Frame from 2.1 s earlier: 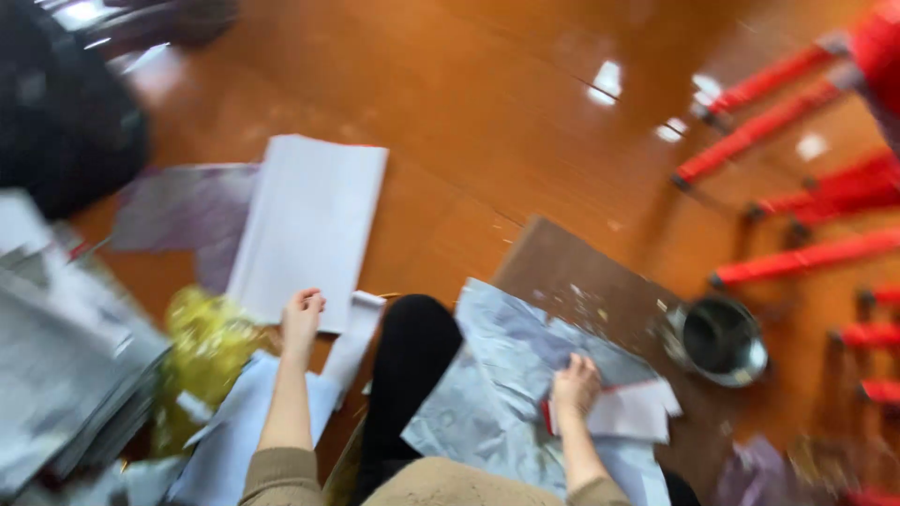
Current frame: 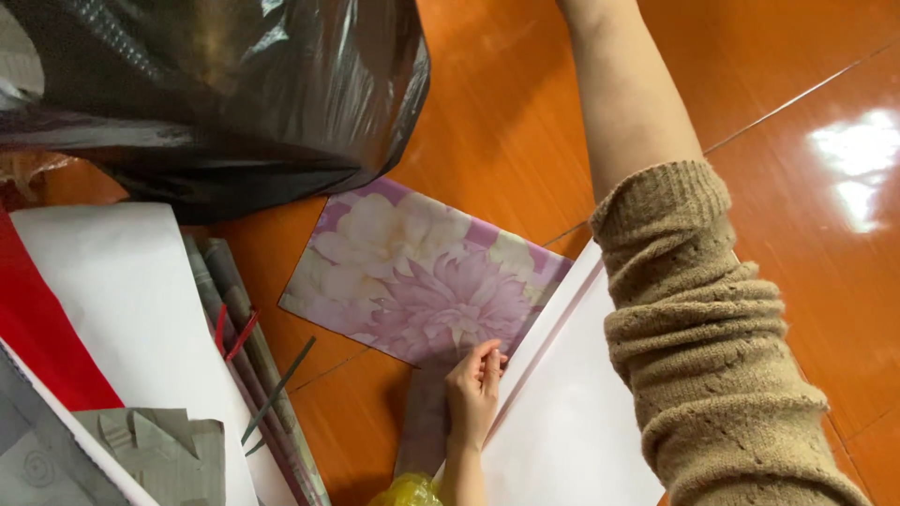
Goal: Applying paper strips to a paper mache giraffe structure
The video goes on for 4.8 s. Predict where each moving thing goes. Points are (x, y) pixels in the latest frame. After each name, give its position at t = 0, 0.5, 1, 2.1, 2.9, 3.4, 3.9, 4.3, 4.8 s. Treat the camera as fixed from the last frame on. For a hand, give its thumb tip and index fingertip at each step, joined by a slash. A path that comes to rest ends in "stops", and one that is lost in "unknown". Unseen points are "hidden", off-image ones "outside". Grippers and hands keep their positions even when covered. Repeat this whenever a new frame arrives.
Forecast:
paper mache giraffe on a bamboo frame: hidden hidden hidden hidden (796, 327) outside outside outside outside
left hand: (493, 355)/(499, 346) (495, 340)/(503, 332) (497, 341)/(504, 333) (500, 332)/(505, 327) outside/(535, 497) outside outside outside outside

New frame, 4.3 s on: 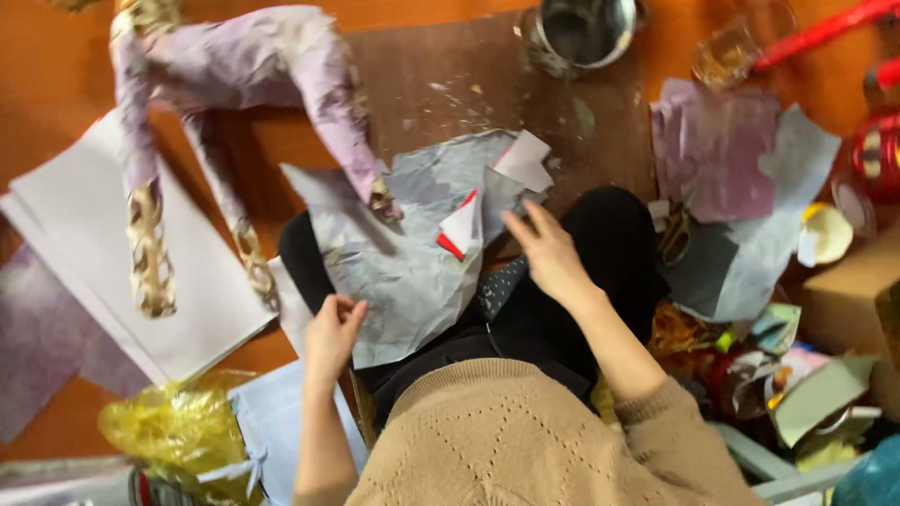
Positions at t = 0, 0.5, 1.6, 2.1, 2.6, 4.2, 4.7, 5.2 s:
paper mache giraffe on a bamboo frame: (232, 63) (232, 63) (232, 63) (232, 63) (232, 63) (232, 63) (232, 63) (269, 78)
long red and white paper strip: (291, 309) (291, 309) (291, 309) (291, 309) (257, 368) (509, 253) (577, 372) (511, 316)
grey-blue patterned paper sheet: (408, 253) (476, 263) (463, 266) (440, 274) stops
left hand: (360, 305)/(349, 311) (373, 313)/(344, 309) (451, 281)/(442, 254) (294, 336)/(270, 336) (244, 347)/(236, 341) (331, 258)/(332, 233) (485, 329)/(489, 341) (323, 181)/(337, 172)
right hand: (517, 243)/(505, 216) (558, 288)/(549, 287) (675, 264)/(679, 262) unknown

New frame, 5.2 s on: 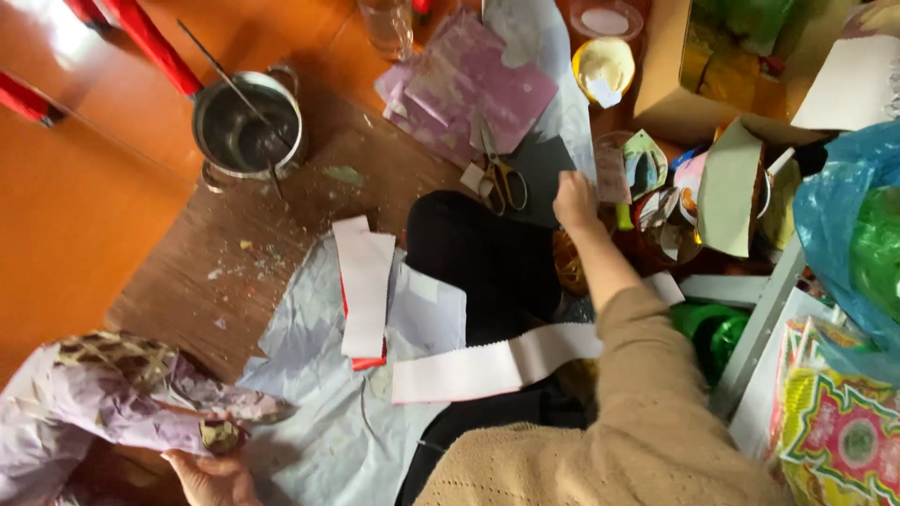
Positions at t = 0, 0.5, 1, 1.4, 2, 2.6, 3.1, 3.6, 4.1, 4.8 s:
paper mache giraffe on a bamboo frame: (56, 415) (57, 349) (73, 356) (73, 356) (73, 356) (73, 356) (73, 356) (82, 354) (79, 359) (82, 351)
dark grey paper piece: (541, 176) (546, 176) (549, 159) (336, 351) (333, 398) (277, 399) (235, 436) (248, 422) (246, 424) (252, 390)
left hand: (167, 455)/(190, 418) (188, 411)/(206, 402) (252, 452)/(252, 441) (347, 409)/(354, 385) (302, 461)/(314, 445) (268, 427)/(281, 410) (250, 442)/(259, 414) (273, 403)/(274, 396) (269, 408)/(270, 404) (233, 390)/(236, 384)
right hand: (561, 190)/(557, 179) (557, 197)/(569, 196) (563, 172)/(564, 170) (368, 302)/(364, 289) (339, 359)/(342, 347) (321, 353)/(305, 325) (258, 428)/(260, 423) (247, 412)/(226, 397) (245, 410)/(240, 405) (235, 374)/(236, 359)

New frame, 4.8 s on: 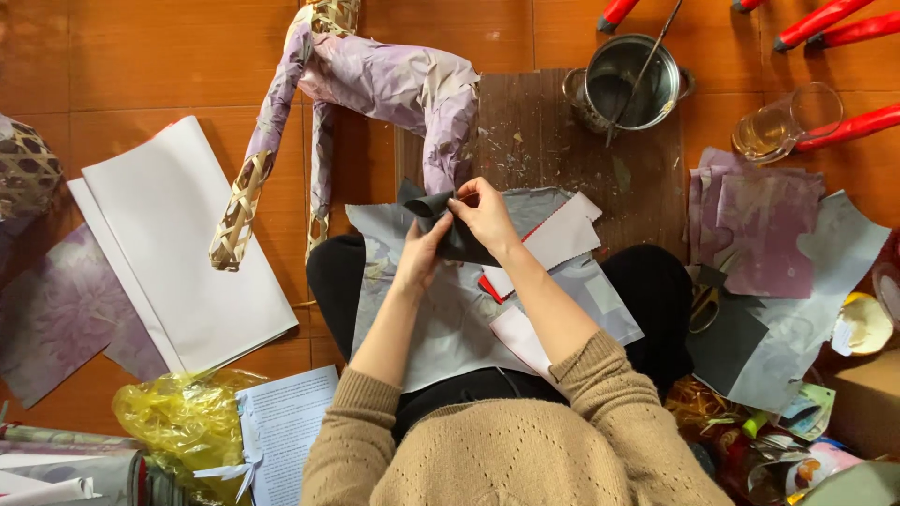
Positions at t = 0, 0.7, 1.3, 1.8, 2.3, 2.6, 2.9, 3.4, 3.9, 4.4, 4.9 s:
paper mache giraffe on a bamboo frame: (390, 80) (393, 84) (402, 96) (402, 101) (390, 99) (397, 92) (398, 94) (406, 109) stops
dark grey paper piece: (443, 222) (463, 235) (450, 236) (444, 234) (432, 233) (435, 236) (434, 235) (437, 255) (441, 252) (458, 241) (459, 267)
long red and white paper strip: (523, 340) (523, 340) (523, 340) (523, 340) (540, 344) (551, 342) (579, 327) (637, 56) (622, 120) (609, 244) (581, 269)
left hand: (453, 211)/(442, 207) (473, 206)/(455, 209) (465, 212)/(464, 220) (485, 236)/(469, 230) (463, 238)/(442, 232) (465, 239)/(452, 235) (463, 243)/(454, 240) (463, 258)/(453, 260) (467, 253)/(459, 258) (471, 239)/(438, 193) (473, 259)/(440, 202)
right hand: (450, 201)/(458, 194) (518, 242)/(523, 215) (460, 245)/(472, 221) (481, 234)/(462, 224) (543, 356)/(543, 323) (551, 329)/(557, 334) (580, 297)/(573, 295) (620, 84)/(619, 78) (612, 112)/(585, 101) (507, 221)/(492, 197) (468, 248)/(450, 236)

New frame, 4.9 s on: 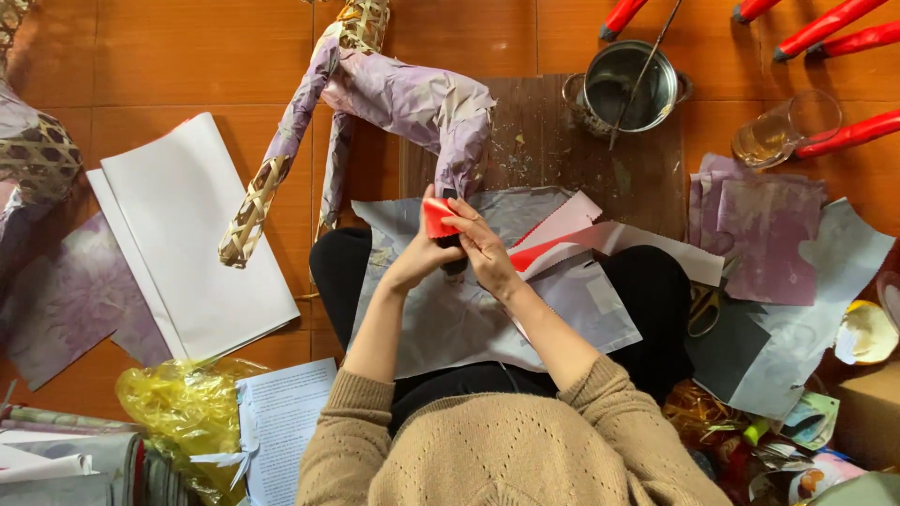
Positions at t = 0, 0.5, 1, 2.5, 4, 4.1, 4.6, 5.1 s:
dark grey paper piece: (451, 253) (444, 256) (449, 260) (459, 265) hidden hidden (459, 264) (465, 272)
long red and white paper strip: (562, 247) (546, 240) (514, 231) (515, 227) (537, 189) (544, 198) (510, 202) (499, 209)
left hand: (465, 245)/(435, 191) (423, 230)/(431, 224) (436, 230)/(434, 226) (470, 233)/(445, 219) (544, 222)/(535, 205) (511, 218)/(498, 191) (481, 213)/(466, 212) (480, 230)/(456, 207)
right hand: (459, 231)/(441, 219) (444, 239)/(426, 232) (477, 256)/(469, 248) (482, 245)/(480, 262) (464, 222)/(491, 202) (474, 217)/(496, 207) (482, 204)/(482, 212) (468, 215)/(467, 224)

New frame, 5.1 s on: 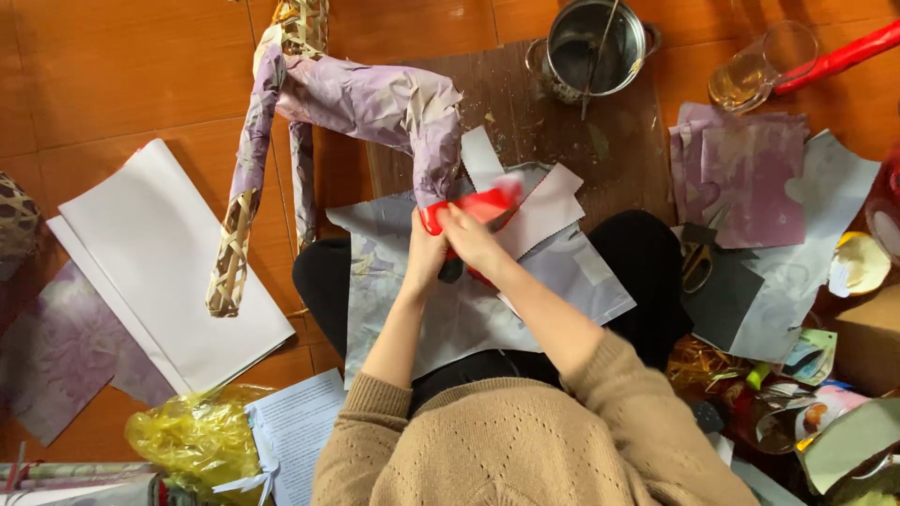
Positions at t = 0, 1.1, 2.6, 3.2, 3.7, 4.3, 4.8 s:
long red and white paper strip: (474, 205) (492, 170) (428, 221) (421, 129) (484, 164) (443, 199) (456, 189)
left hand: (460, 222)/(432, 201) (482, 203)/(455, 158) (450, 222)/(410, 189) (451, 163)/(448, 119) (446, 184)/(441, 181) (454, 196)/(438, 195) (445, 201)/(406, 174)
right hand: (444, 211)/(445, 219) (445, 201)/(464, 194) (403, 192)/(412, 201) (419, 190)/(445, 166) (482, 168)/(489, 163) (425, 242)/(450, 213) (448, 196)/(441, 195)

